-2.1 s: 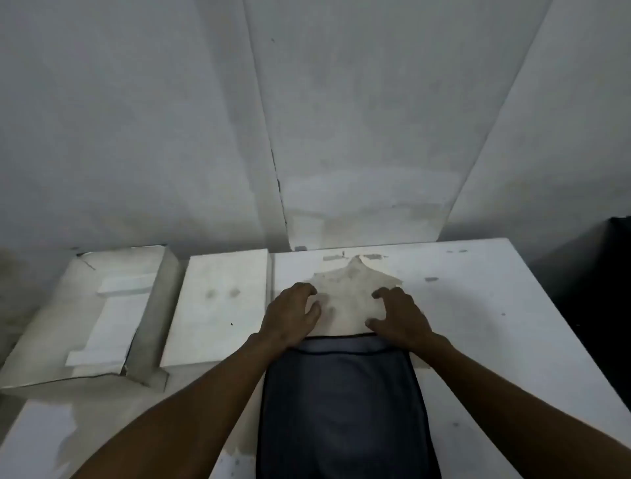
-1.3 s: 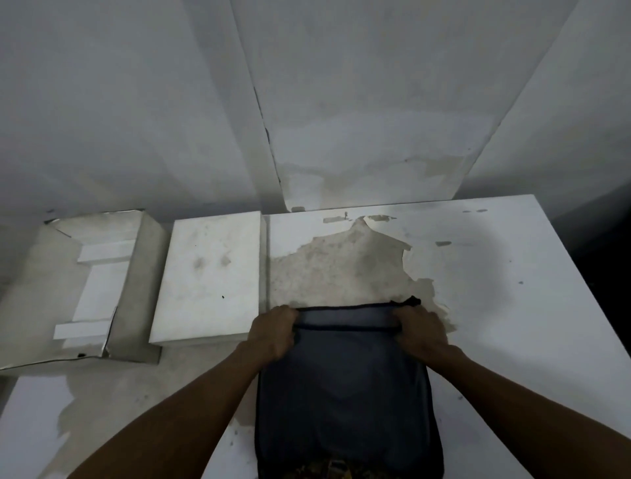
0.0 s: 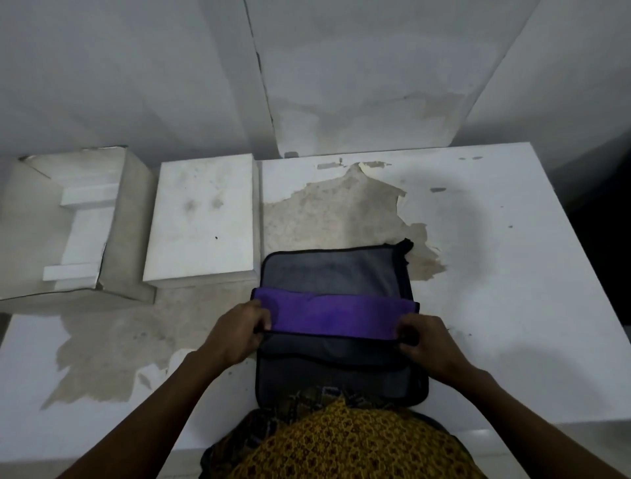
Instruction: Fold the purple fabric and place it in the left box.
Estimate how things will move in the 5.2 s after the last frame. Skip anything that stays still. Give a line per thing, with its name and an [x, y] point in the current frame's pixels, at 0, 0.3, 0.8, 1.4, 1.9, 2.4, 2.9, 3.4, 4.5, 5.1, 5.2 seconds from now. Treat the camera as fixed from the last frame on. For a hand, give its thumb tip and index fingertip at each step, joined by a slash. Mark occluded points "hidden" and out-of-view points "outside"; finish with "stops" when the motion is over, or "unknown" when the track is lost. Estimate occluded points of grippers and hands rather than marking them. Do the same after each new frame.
purple and grey cloth with black trim: [335, 318] [334, 327] [335, 329] [333, 328] [334, 326] [335, 327] [335, 333] [335, 332] [324, 331] [332, 339] [332, 341]
left hand: [262, 333]/[266, 332] [255, 347]/[266, 348] [255, 330]/[262, 329] [250, 306]/[247, 302] [291, 332]/[284, 320] [277, 356]/[278, 349] [295, 314]/[293, 316] [311, 295]/[307, 299] [258, 309]/[259, 304] [245, 327]/[251, 321] [243, 338]/[248, 330]
right hand: [401, 348]/[399, 342] [405, 368]/[400, 364] [400, 344]/[400, 342] [417, 310]/[420, 311] [383, 343]/[389, 324] [390, 361]/[391, 355] [377, 329]/[381, 329] [375, 325]/[378, 322] [358, 331]/[363, 299] [417, 341]/[412, 333] [425, 351]/[418, 346]

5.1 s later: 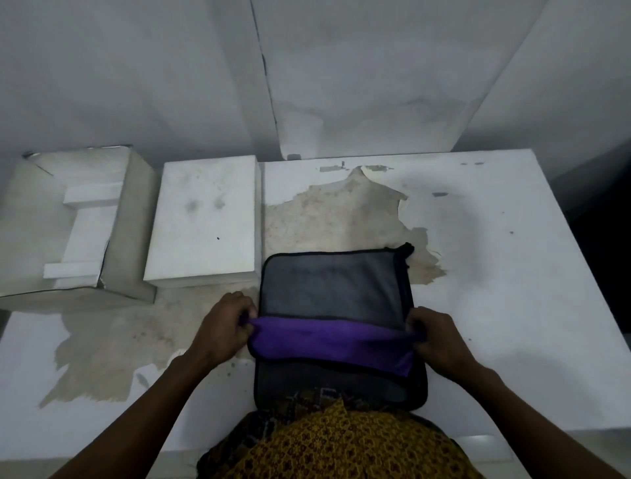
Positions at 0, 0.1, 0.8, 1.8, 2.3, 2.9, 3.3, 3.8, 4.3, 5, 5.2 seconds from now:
purple and grey cloth with black trim: [333, 342] [333, 344] [331, 350] [323, 334] [311, 298] [294, 283] [297, 283] [267, 269] [175, 253] [45, 219] [55, 223]
left hand: [246, 328]/[252, 322] [244, 338]/[249, 331] [241, 349]/[248, 347] [308, 346]/[316, 300] [299, 283]/[304, 255] [281, 250]/[298, 248] [261, 239]/[295, 235] [267, 239]/[275, 227] [177, 209]/[186, 204] outside [11, 209]/outside
right hand: [418, 345]/[413, 337] [426, 356]/[419, 350] [413, 366]/[414, 362] [334, 343]/[326, 324] [330, 316]/[295, 268] [300, 288]/[272, 237] [289, 267]/[301, 238] [269, 231]/[291, 206] [169, 261]/[174, 213] [48, 217]/[65, 199] [59, 223]/[79, 205]

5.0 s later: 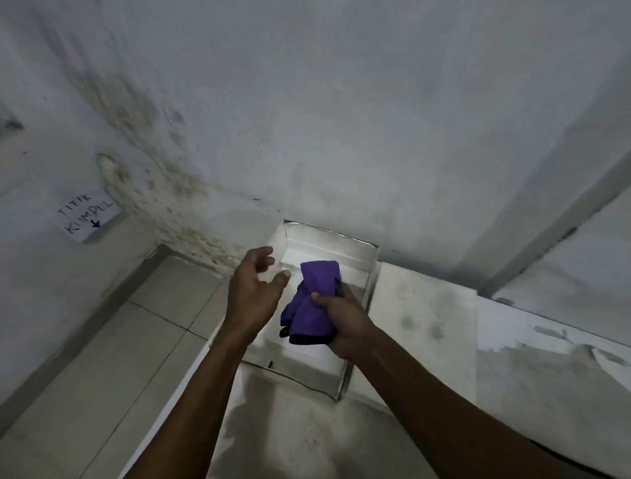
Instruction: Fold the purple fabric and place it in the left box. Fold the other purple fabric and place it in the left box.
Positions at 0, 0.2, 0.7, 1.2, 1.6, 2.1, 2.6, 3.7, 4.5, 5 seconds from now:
purple and grey cloth with black trim: [312, 304] [293, 295] [281, 279] [285, 283] [283, 282] [282, 279] [281, 284] [280, 293] stops
purple and grey cloth with black trim: [582, 470] [582, 470] [582, 470] [582, 470] [582, 470] [582, 470] [582, 470] [582, 470] [582, 470] outside
left hand: [287, 271]/[273, 248] [275, 274]/[258, 249] [269, 272]/[256, 248] [267, 272]/[256, 251] [264, 272]/[255, 249] [264, 271]/[256, 249] [265, 274]/[255, 251] [273, 286]/[266, 258] [518, 463]/[527, 458] [517, 467]/[519, 420]
right hand: [308, 299]/[317, 280] [289, 291]/[302, 276] [268, 284]/[284, 275] [282, 290]/[296, 285] [279, 288]/[300, 284] [283, 282]/[285, 283] [286, 291]/[286, 290] [294, 310]/[301, 299] outside outside

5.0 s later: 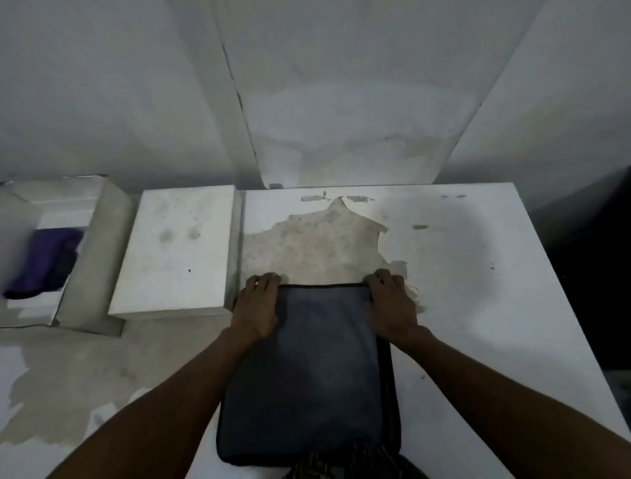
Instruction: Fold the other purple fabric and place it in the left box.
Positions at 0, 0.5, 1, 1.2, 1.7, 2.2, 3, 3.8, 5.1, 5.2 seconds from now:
purple and grey cloth with black trim: [314, 367] [315, 368] [316, 383] [313, 387] [304, 420] [308, 424] [305, 374] [305, 364] [307, 390] [306, 393]
left hand: [273, 310]/[276, 276] [272, 303]/[273, 299] [251, 355]/[252, 351] [245, 391]/[246, 387] [231, 454]/[243, 448] [251, 406]/[258, 401] [242, 341]/[240, 337] [288, 367]/[276, 323] [214, 399]/[221, 390] [210, 404]/[220, 396]
right hand: [369, 299]/[368, 283] [379, 298]/[373, 295] [387, 349]/[384, 345] [392, 394]/[387, 390] [396, 456]/[390, 453] [383, 421]/[383, 417] [372, 335]/[375, 330] [326, 372]/[342, 324] [407, 403]/[393, 391] [410, 409]/[394, 397]

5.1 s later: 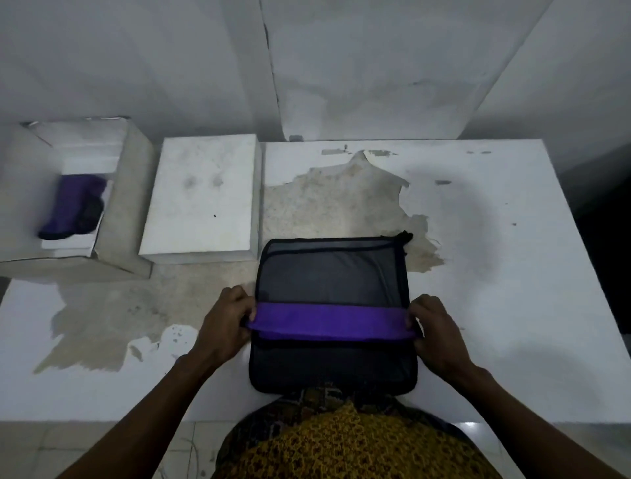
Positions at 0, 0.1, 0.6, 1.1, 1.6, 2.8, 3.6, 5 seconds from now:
purple and grey cloth with black trim: [332, 322] [332, 324] [332, 328] [333, 330] [329, 329] [319, 330] [329, 306] [275, 276]
left hand: [240, 333]/[247, 324] [237, 337]/[247, 329] [240, 344]/[253, 340] [268, 332]/[275, 319] [313, 340]/[304, 302] [281, 328]/[284, 292] [315, 274]/[316, 234] [258, 237]/[275, 233]
right hand: [424, 342]/[412, 330] [427, 347]/[413, 335] [420, 339]/[412, 337] [394, 330]/[390, 312] [346, 341]/[351, 303] [324, 326]/[326, 313] [320, 293]/[306, 262] [277, 291]/[269, 272]

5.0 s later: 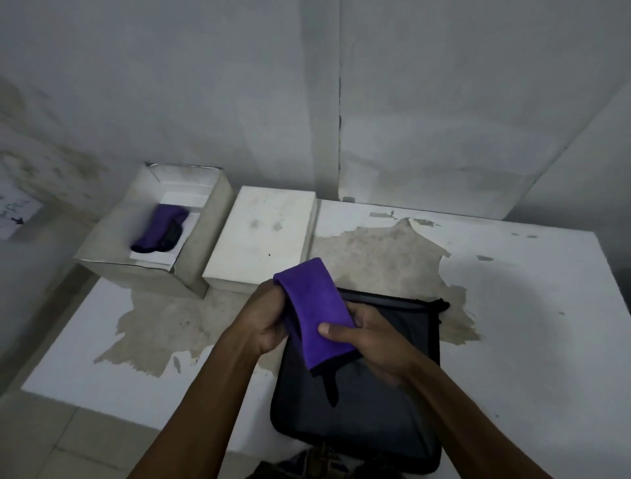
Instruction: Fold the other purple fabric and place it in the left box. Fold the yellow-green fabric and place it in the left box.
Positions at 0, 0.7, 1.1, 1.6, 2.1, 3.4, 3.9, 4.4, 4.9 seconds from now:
purple and grey cloth with black trim: [315, 314] [182, 260] [145, 223] [180, 228] [190, 231] [187, 224] [179, 231] stops
left hand: [307, 278]/[321, 278] [176, 232]/[184, 229] [133, 188]/[138, 190] [134, 202]/[119, 190] [134, 200]/[117, 187] [132, 208]/[118, 190] [126, 211]/[110, 189] [197, 235]/[198, 226] [305, 311]/[314, 309]
right hand: [316, 326]/[311, 309] [167, 269]/[185, 231] [134, 217]/[151, 200] [168, 225]/[189, 216] [183, 229]/[199, 221] [160, 240]/[174, 215] [154, 227]/[162, 217] [243, 256]/[239, 251] [381, 333]/[378, 327]

